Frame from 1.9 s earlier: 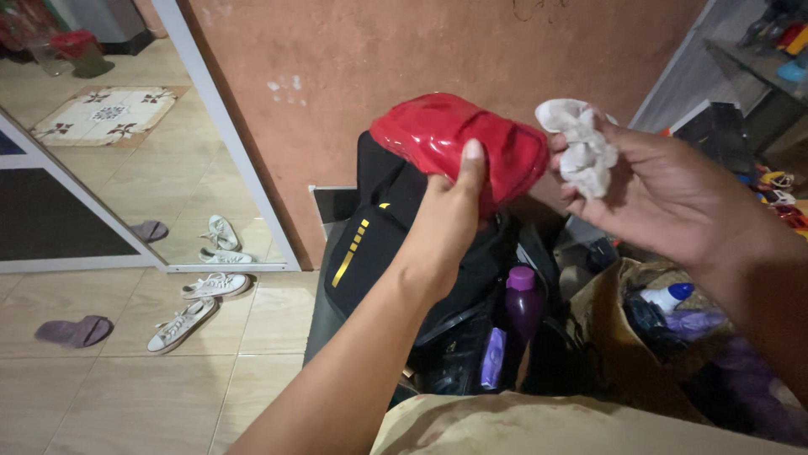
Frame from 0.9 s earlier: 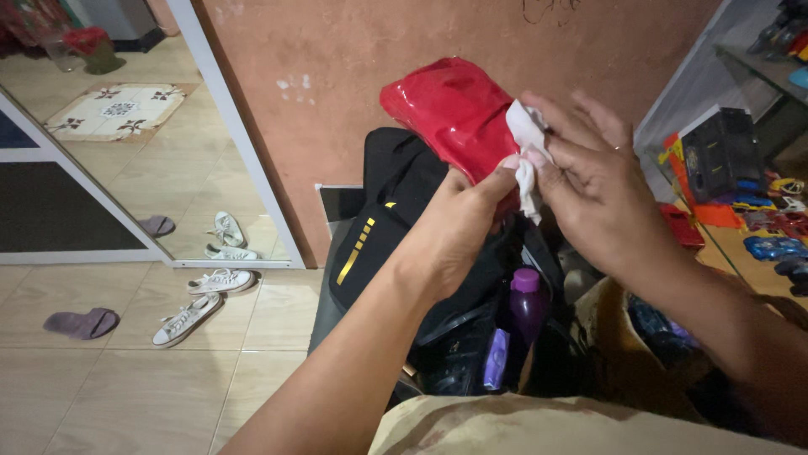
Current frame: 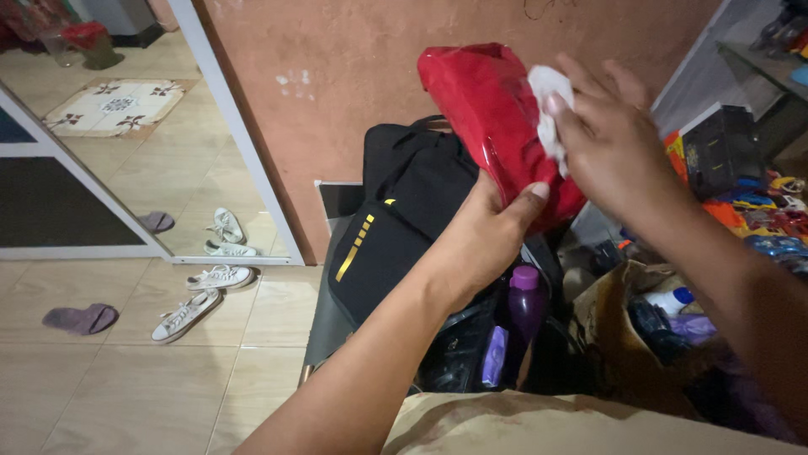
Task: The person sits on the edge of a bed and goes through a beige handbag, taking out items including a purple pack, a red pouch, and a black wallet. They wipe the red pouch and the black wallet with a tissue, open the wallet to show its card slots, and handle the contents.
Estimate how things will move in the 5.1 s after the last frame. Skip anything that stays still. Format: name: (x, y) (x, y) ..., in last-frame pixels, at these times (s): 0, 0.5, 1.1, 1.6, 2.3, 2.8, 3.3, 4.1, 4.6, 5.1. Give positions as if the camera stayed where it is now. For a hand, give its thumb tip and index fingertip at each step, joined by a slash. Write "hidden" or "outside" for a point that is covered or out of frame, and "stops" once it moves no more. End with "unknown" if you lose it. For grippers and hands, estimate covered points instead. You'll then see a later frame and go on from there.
glossy red pouch: (499, 130) (492, 136) (508, 146) (518, 192) (497, 207) (490, 207) (495, 199) (507, 232) (473, 175) (440, 169)
white tissue: (550, 111) (519, 130) (554, 131) (578, 150) (511, 142) (478, 138) (485, 128) (454, 155) (456, 203) (465, 219)
left hand: (544, 188)/(541, 156) (545, 216)/(553, 193) (543, 246)/(489, 175) (463, 148)/(509, 155) (503, 174)/(468, 148) (508, 214)/(462, 143) (508, 211)/(466, 142) (478, 147)/(494, 146) (446, 157)/(443, 157) (412, 146)/(396, 141)
right hand: (545, 105)/(542, 105) (525, 142)/(521, 122) (518, 158)/(520, 154) (555, 155)/(540, 156) (514, 164)/(496, 132) (483, 145)/(481, 121) (487, 147)/(479, 125) (491, 160)/(480, 140) (453, 239)/(460, 213) (475, 250)/(480, 198)

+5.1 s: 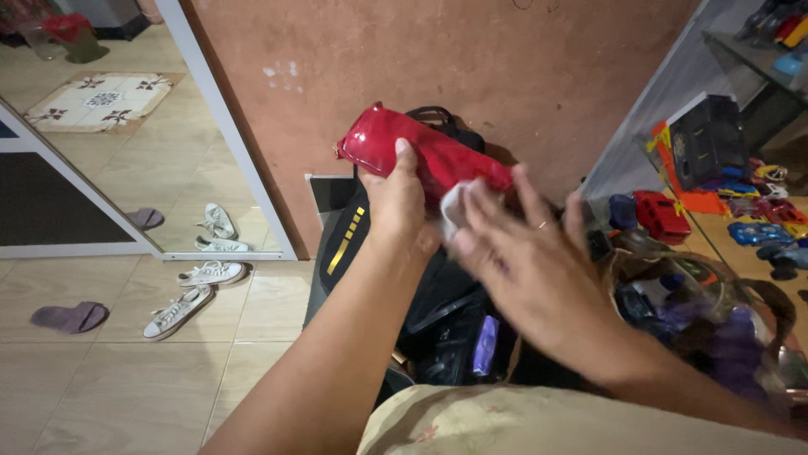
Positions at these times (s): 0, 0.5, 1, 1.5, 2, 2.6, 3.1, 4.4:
glossy red pouch: (429, 158) (425, 137) (465, 212) (417, 166) (419, 174) (439, 184) (471, 195) (487, 225)
white tissue: (454, 209) (439, 168) (424, 141) (447, 212) (516, 202) (522, 173) (490, 128) (502, 175)
left hand: (399, 135)/(384, 130) (398, 130)/(407, 122) (433, 151)/(438, 135) (370, 143)/(383, 140) (362, 153)/(385, 144) (395, 160)/(405, 162) (433, 159)/(446, 157) (457, 179)/(464, 166)
right hand: (465, 240)/(469, 187) (446, 191)/(445, 148) (445, 162)/(443, 117) (458, 225)/(461, 179) (549, 181)/(522, 171) (522, 167)/(525, 173) (521, 117)/(483, 139) (531, 154)/(527, 162)

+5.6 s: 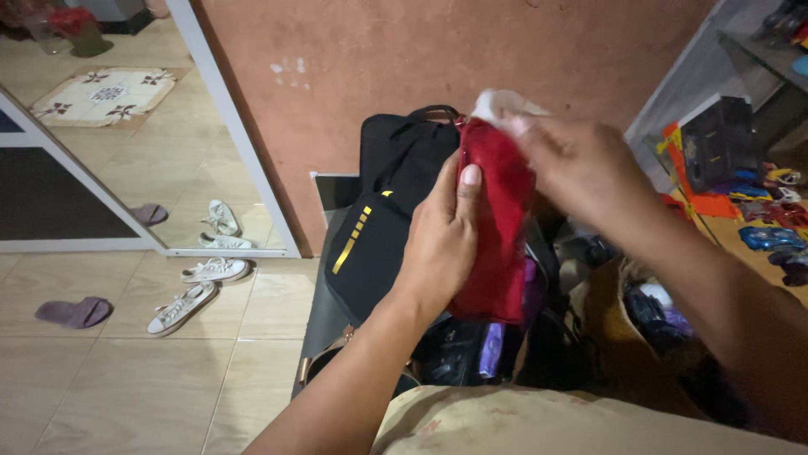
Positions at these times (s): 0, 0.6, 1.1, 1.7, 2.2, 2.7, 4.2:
glossy red pouch: (497, 221) (507, 226) (509, 214) (497, 196) (501, 199) (501, 192) (475, 208)
white tissue: (502, 109) (506, 121) (547, 111) (523, 98) (554, 129) (528, 95) (490, 120)
left hand: (469, 165)/(468, 146) (483, 163)/(487, 151) (457, 147)/(475, 141) (448, 138)/(473, 132) (462, 134)/(476, 127) (474, 122)/(485, 126) (436, 136)/(492, 144)
right hand: (517, 138)/(513, 150) (536, 140)/(529, 134) (573, 118)/(552, 127) (552, 112)/(518, 107) (567, 105)/(541, 132) (546, 117)/(505, 118) (472, 143)/(470, 114)

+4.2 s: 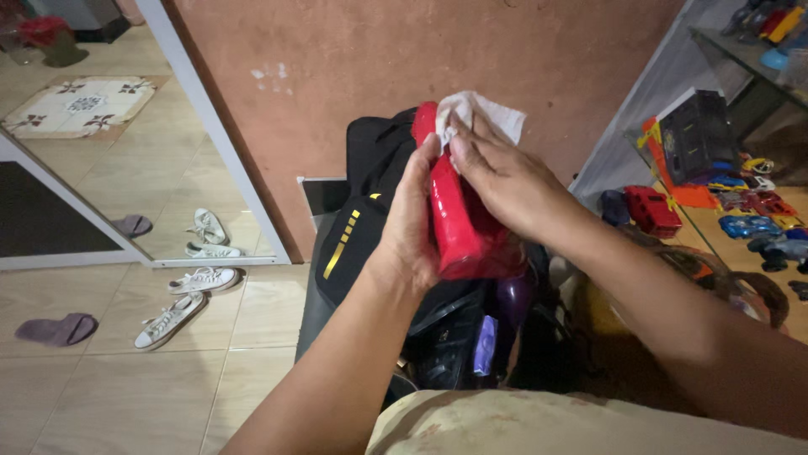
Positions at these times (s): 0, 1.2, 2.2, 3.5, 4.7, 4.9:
glossy red pouch: (465, 209) (412, 218) (475, 223) (532, 223) (558, 392) (519, 375)
white tissue: (477, 120) (454, 214) (518, 231) (552, 139) (598, 374) (580, 364)
glossy black handbag: (444, 346) (444, 346) (444, 346) (444, 346) (480, 359) (471, 367)
left hand: (424, 138)/(479, 144) (379, 182)/(444, 182) (465, 191)/(449, 191) (524, 175)/(509, 153) (494, 372)/(454, 348) (481, 367)/(445, 351)
right hand: (459, 144)/(457, 115) (466, 243)/(456, 227) (524, 253)/(506, 245) (558, 170)/(550, 136) (584, 377)/(570, 383) (547, 364)/(537, 364)

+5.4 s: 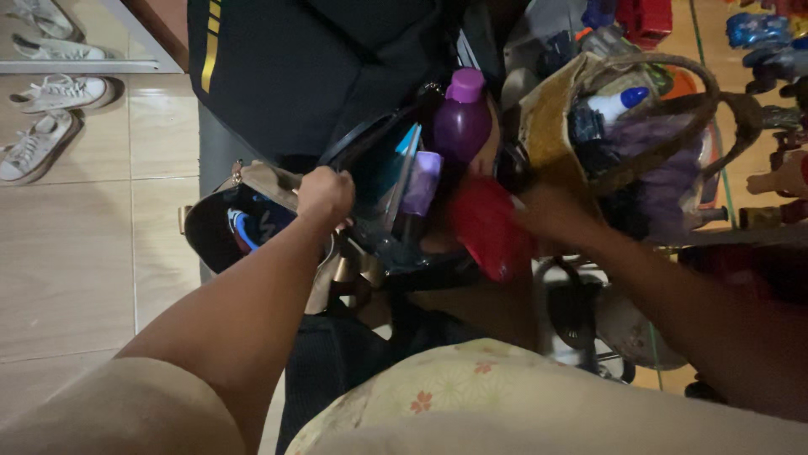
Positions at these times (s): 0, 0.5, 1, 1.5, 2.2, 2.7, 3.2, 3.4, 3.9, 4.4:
glossy red pouch: (490, 227) (460, 211) (401, 196) stops
white tissue: (473, 174) (448, 158) (303, 262) hidden hidden hidden (203, 286) hidden hidden hidden
black zippered wallet: hidden hidden hidden hidden hidden hidden (290, 238) (289, 232) (273, 225) (268, 206)
beige handbag: (250, 227) (250, 227) (250, 227) (257, 226) (239, 242) (226, 249) (234, 231) (210, 239) (216, 242) (218, 242)
glossy black handbag: (404, 190) (410, 196) (347, 215) stops
blue printed cloth: (252, 222) (252, 222) (252, 222) (252, 222) (224, 230) (172, 241) (187, 222) stops
left hand: (346, 172)/(344, 197) (370, 200)/(352, 180) (293, 235)/(302, 229) (248, 261)/(248, 256) (197, 256)/(202, 248) (223, 286)/(233, 246) (245, 281)/(250, 269) (254, 301)/(258, 271) (250, 303)/(242, 284) (262, 298)/(260, 271)
right hand: (513, 210)/(524, 220) (435, 166)/(451, 162) (309, 259)/(312, 252) (311, 223)/(331, 219) (280, 250)/(283, 245) (269, 258)/(277, 257) (267, 206)/(278, 208) (266, 208)/(285, 207) (248, 187)/(260, 197) (241, 178)/(245, 189)

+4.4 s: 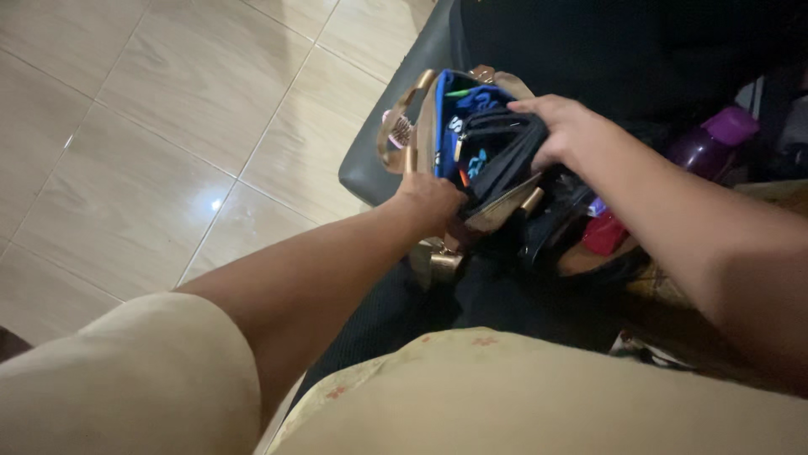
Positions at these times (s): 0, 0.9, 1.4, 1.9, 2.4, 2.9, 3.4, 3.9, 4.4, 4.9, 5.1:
white tissue: hidden hidden (491, 232) outside outside outside outside outside outside hidden hidden
black zippered wallet: (502, 149) (526, 160) (583, 146) outside hidden outside hidden hidden hidden hidden hidden
beige handbag: (465, 162) (484, 177) (469, 192) hidden hidden hidden hidden hidden hidden hidden hidden
left hand: (446, 236)/(454, 207) (508, 252)/(532, 204) (491, 241)/(494, 232) outside unknown
right hand: (503, 106)/(491, 118) (537, 117)/(522, 132) (642, 125)/(606, 136) outside unknown

